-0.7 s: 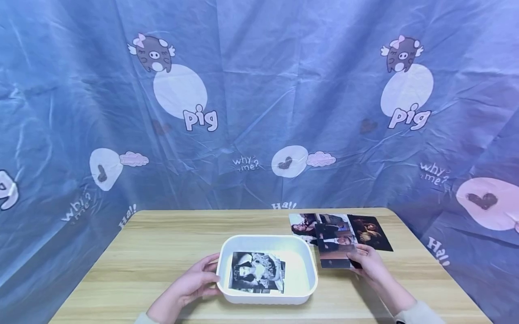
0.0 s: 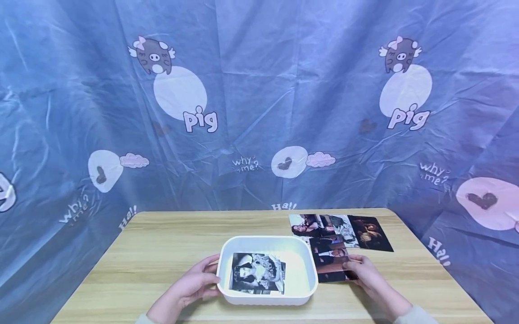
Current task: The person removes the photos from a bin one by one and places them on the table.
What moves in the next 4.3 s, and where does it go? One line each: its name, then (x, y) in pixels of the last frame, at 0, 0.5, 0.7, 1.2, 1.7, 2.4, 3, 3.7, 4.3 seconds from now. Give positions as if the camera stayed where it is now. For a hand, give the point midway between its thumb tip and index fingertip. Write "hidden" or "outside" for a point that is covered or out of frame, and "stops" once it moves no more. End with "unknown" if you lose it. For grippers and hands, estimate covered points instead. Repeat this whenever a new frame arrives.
black-and-white photo of a woman: (257, 272) (257, 272) (257, 272) (257, 272) (257, 272) (257, 273) (258, 270) (258, 261) (267, 243)
right hand: (354, 265) (359, 250) (352, 234) (307, 229) (273, 257) (267, 271) (267, 269) (269, 251) (280, 235)

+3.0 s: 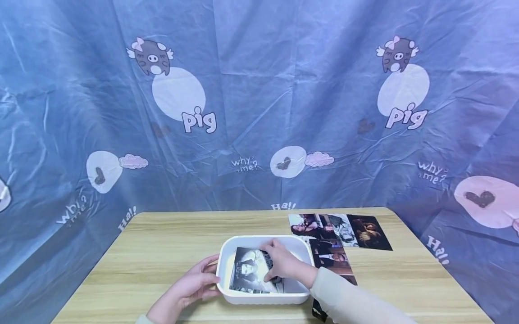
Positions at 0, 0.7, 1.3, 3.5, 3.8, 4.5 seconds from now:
black-and-white photo of a woman: (257, 269) (257, 260) (265, 243) (363, 263) stops
right hand: (266, 268) (268, 251) (279, 235) (386, 256) unknown

